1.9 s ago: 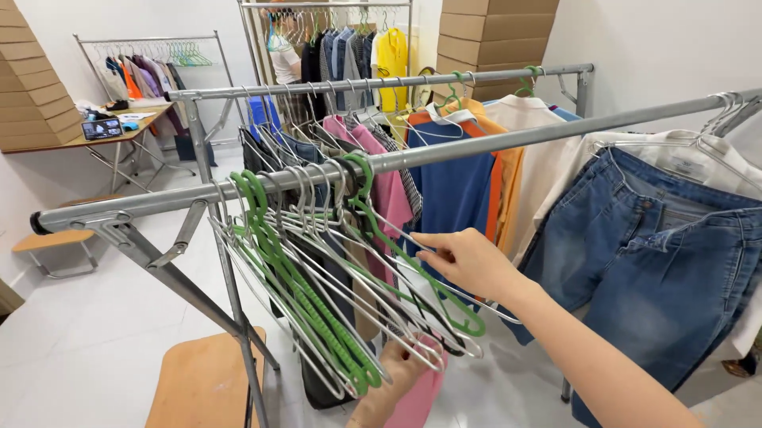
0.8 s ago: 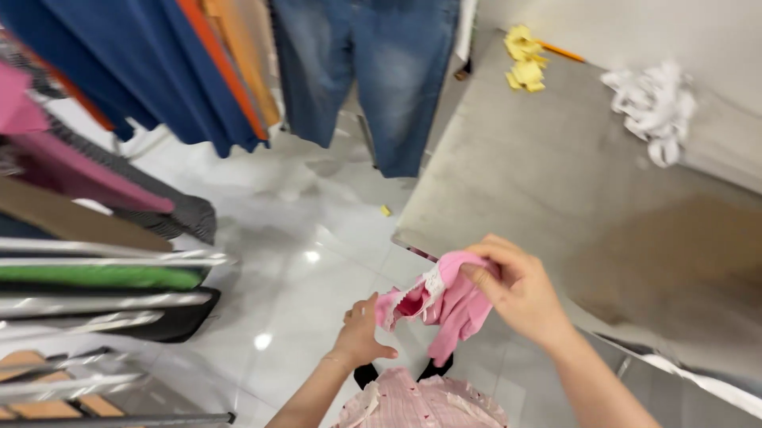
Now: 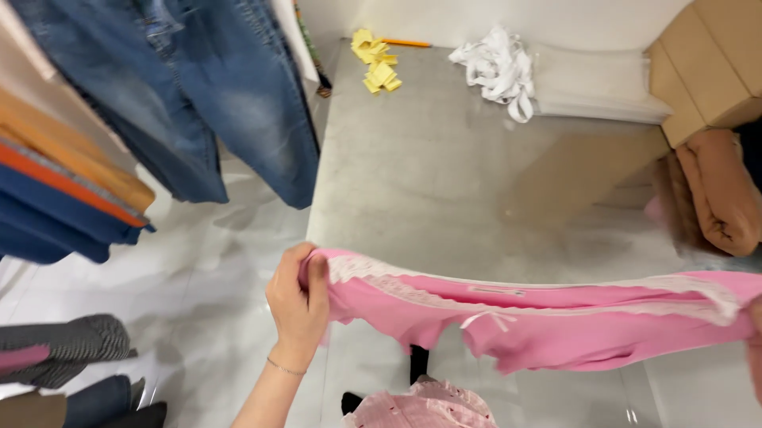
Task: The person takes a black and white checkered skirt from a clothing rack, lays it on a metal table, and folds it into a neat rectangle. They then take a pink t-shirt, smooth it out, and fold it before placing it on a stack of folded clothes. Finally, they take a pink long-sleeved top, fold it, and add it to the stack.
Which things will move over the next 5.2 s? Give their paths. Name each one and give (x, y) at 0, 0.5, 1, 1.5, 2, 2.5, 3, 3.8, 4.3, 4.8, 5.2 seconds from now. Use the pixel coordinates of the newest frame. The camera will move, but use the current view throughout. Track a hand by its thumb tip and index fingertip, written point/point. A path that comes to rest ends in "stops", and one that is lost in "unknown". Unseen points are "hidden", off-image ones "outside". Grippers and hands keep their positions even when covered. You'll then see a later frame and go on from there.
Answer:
pink long-sleeved top with white lace neckline: (536, 327) (544, 211) (498, 199) (505, 205) (509, 210) (506, 227) (499, 224) (519, 217) (516, 222) (509, 222) (506, 224)
left hand: (315, 258)/(319, 255) (448, 75)/(438, 80) (424, 119)/(416, 122) (450, 207)/(440, 206) (454, 275)/(446, 282) (423, 289)/(416, 297) (376, 261)/(358, 265) (584, 250)/(568, 222) (482, 249)/(478, 248) (463, 202)/(461, 208) (477, 184)/(468, 200)
right hand: (738, 299)/(727, 309) (727, 113)/(712, 116) (559, 129)/(558, 131) (579, 196)/(581, 200) (586, 281)/(591, 289) (604, 310)/(612, 316) (510, 229)/(509, 218) (558, 261)/(553, 249) (520, 251)/(531, 241) (608, 324)/(604, 321) (555, 319)/(567, 316)

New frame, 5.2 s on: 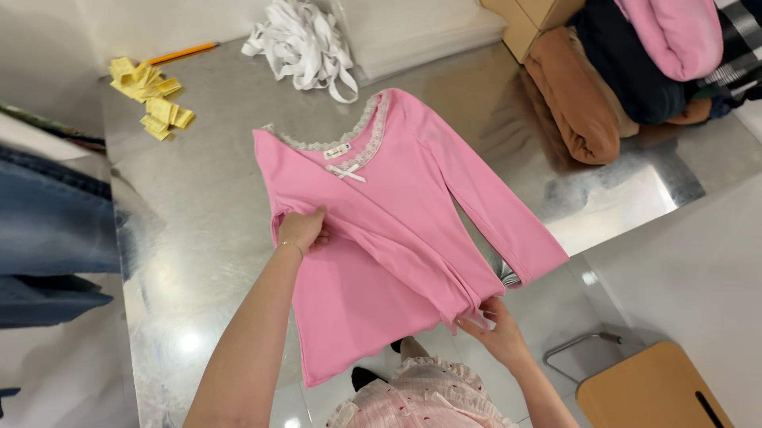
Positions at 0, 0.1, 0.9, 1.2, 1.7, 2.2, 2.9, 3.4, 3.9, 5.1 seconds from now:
left hand: (325, 208)/(325, 228) (323, 215)/(324, 225) (289, 220)/(286, 202) (273, 214)/(282, 209) (266, 231)/(271, 220) (426, 264)/(433, 280) (419, 288)/(433, 257) (441, 253)/(438, 255) (362, 232)/(402, 249) (359, 409)/(359, 421)
right hand: (458, 321)/(475, 303) (466, 319)/(471, 319) (541, 312)/(534, 321) (557, 301)/(547, 319) (542, 314)/(537, 345) (491, 276)/(478, 282) (487, 296)/(489, 277) (565, 250)/(569, 236) (404, 309)/(369, 272) (448, 157)/(421, 128)

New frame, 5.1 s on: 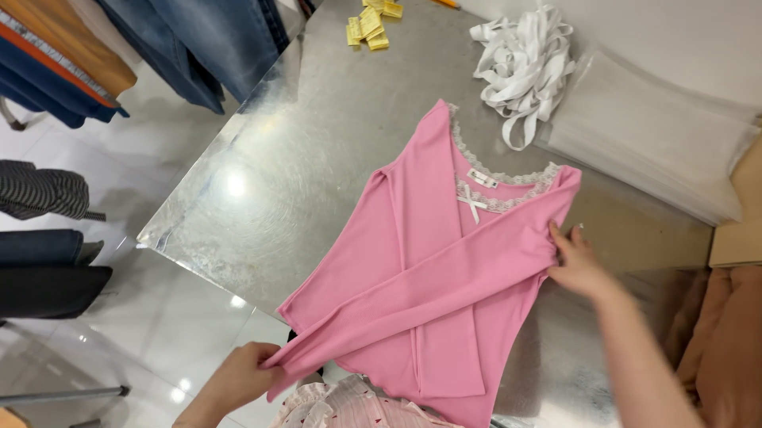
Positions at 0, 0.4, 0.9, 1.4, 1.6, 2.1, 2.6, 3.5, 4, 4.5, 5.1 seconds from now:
pink long-sleeved top with white lace neckline: (435, 273) (432, 276) (440, 280) (442, 274) (439, 271) (441, 277) (438, 278) (435, 268) (439, 269) (450, 247) (449, 244)
left hand: (279, 371)/(271, 380) (274, 355)/(285, 349) (266, 404)/outside (255, 378)/(275, 396) (266, 373)/(285, 386) (261, 387)/(282, 411) (371, 339)/(368, 309) (399, 342)/(396, 304) (370, 170)/(367, 163) (439, 129)/(440, 121) (418, 144)/(428, 126)
right hand: (548, 269)/(551, 222) (568, 186)/(568, 175) (559, 179)/(569, 172) (509, 217)/(528, 189) (526, 207)/(552, 178) (329, 376)/(329, 323) (361, 335)/(370, 289) (398, 322)/(397, 289) (567, 227)/(578, 230) (566, 201)/(576, 193) (553, 221)/(561, 205)

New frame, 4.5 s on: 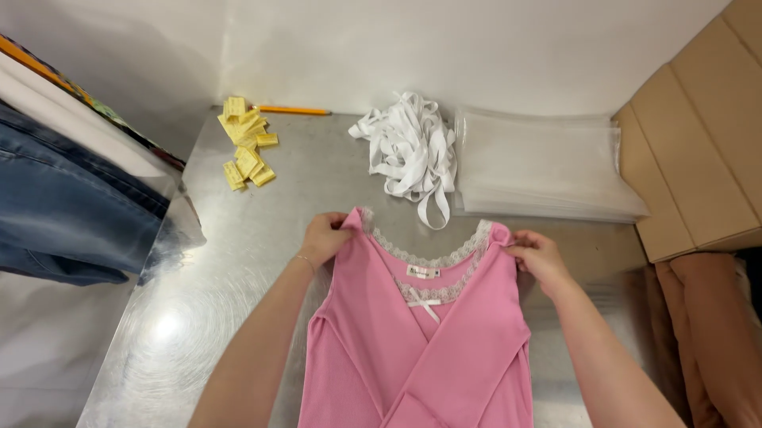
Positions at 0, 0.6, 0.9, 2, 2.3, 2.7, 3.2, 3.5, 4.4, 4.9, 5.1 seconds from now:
pink long-sleeved top with white lace neckline: (419, 351) (417, 352) (417, 354) (416, 395) (417, 418) (417, 425) outside outside outside outside outside
left hand: (356, 232)/(354, 220) (340, 262)/(343, 238) (336, 293)/(335, 281) (332, 327)/(341, 312) (341, 377)/(335, 360) (329, 364)/(336, 338) (322, 390)/(337, 355) (337, 424)/(329, 407) outside/(344, 425) outside outside
right hand: (503, 249)/(508, 237) (502, 275)/(501, 256) (515, 311)/(514, 299) (510, 347)/(505, 332) (508, 380)/(517, 377) (516, 376)/(509, 352) (503, 382)/(492, 348) outside/(515, 424) outside/(498, 396) outside outside

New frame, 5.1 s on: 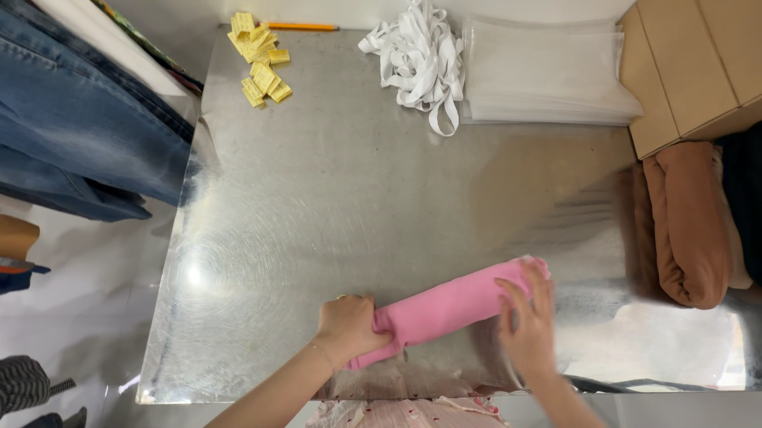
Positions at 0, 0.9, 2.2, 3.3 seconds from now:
pink long-sleeved top with white lace neckline: (450, 307) (499, 285) (652, 251) (727, 182)
left hand: (392, 336)/(363, 325) (510, 291)/(514, 285) (693, 220)/(665, 232) (745, 185)/(741, 155)
right hand: (503, 306)/(494, 290) (533, 283)/(491, 286) (639, 283)/(645, 264) (723, 215)/(761, 190)

